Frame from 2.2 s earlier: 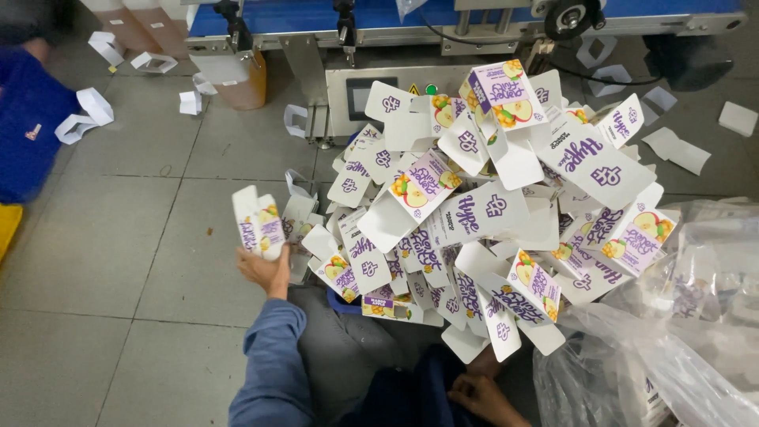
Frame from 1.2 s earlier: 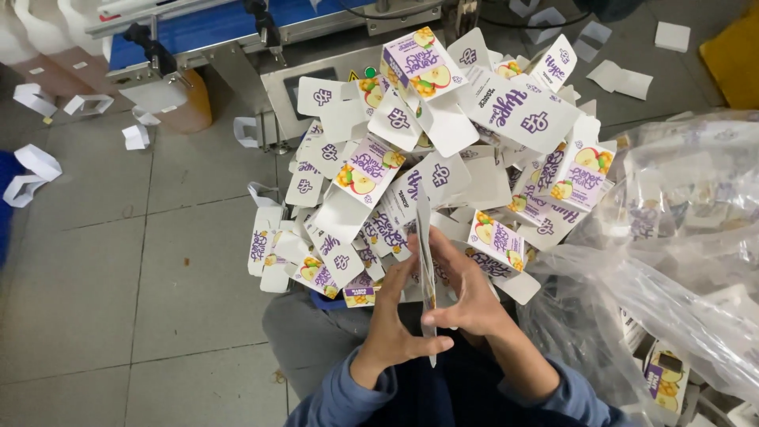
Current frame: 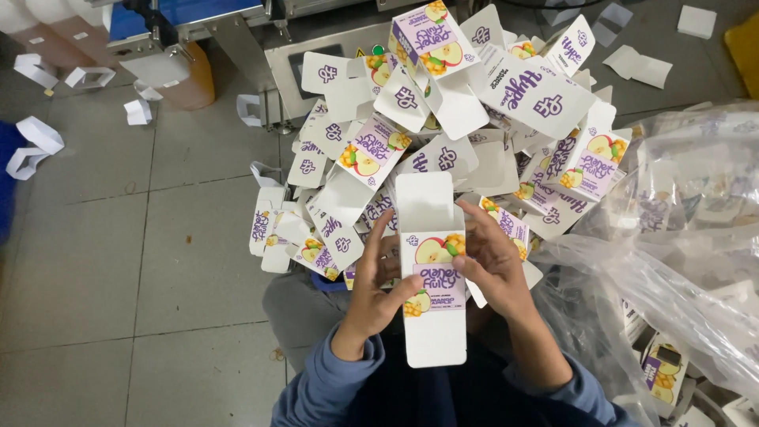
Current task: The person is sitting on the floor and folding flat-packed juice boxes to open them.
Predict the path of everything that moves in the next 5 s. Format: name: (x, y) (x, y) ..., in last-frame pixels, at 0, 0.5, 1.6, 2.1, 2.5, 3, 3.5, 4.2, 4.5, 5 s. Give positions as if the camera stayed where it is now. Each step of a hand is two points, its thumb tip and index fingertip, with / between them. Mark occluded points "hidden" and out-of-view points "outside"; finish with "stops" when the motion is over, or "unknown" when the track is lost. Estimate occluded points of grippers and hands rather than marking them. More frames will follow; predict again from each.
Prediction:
white and purple juice box: (432, 273) (480, 268) (424, 294) (423, 271) (422, 275) (416, 273) (416, 280) (538, 233) (504, 218) (500, 207)
left hand: (422, 281)/(388, 211) (383, 288)/(412, 228) (410, 277)/(387, 233) (436, 299)/(378, 230) (437, 302)/(380, 230) (437, 303)/(378, 225) (442, 307)/(386, 230) (397, 309)/(377, 263) (402, 312)/(387, 271) (395, 308)/(380, 270)
right hand: (449, 263)/(461, 201) (471, 285)/(488, 259) (437, 265)/(452, 239) (440, 257)/(436, 237) (435, 252)/(424, 235) (420, 269)/(411, 235) (419, 281)/(422, 241) (558, 220)/(545, 191) (515, 205)/(506, 186) (497, 242)/(501, 186)

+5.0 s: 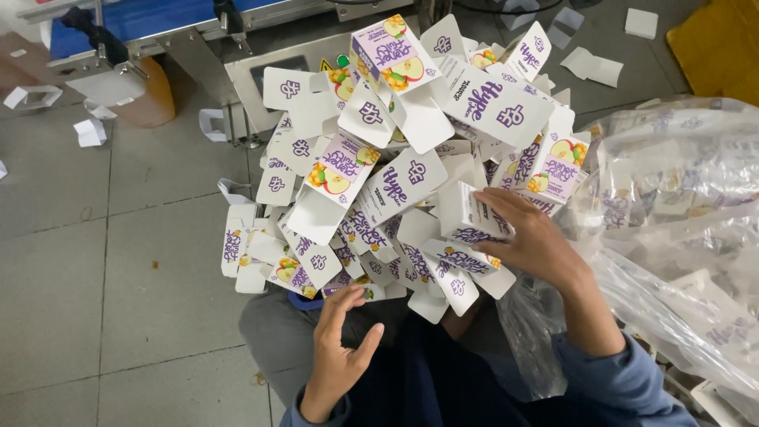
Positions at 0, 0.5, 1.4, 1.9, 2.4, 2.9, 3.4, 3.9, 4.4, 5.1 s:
white and purple juice box: (477, 216) (469, 208) (505, 223) (516, 227) stops
white and purple juice box: hidden hidden (245, 223) (184, 233) (391, 312) (347, 265) (365, 260) (414, 288) (454, 286) (424, 315)
flat white and purple juice box: hidden hidden hidden (189, 230) (403, 310) (467, 315) (480, 363) stops
left hand: (378, 327)/(361, 289) (361, 321)/(340, 286) (266, 243)/(217, 228) (233, 251)/(175, 229) (401, 375)/(379, 278) (372, 307)/(333, 267) (370, 291)/(365, 272) (415, 311)/(373, 240) (432, 323)/(407, 258) (412, 300)/(408, 282)
right hand: (476, 251)/(476, 196) (469, 228)/(484, 196) (511, 241)/(529, 209) (516, 249)/(528, 222) (405, 367)/(397, 276) (493, 371)/(449, 298) (486, 390)/(479, 344) (466, 283)/(476, 241) (463, 311)/(480, 230) (445, 292)/(429, 273)

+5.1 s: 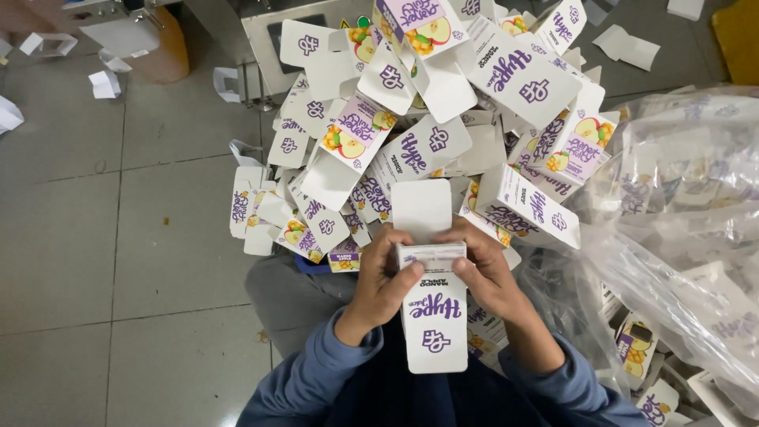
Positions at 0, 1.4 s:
white and purple juice box: (432, 285) (407, 259)
left hand: (421, 269)/(418, 251) (423, 296)/(384, 231)
right hand: (454, 263)/(439, 244) (427, 262)/(446, 227)

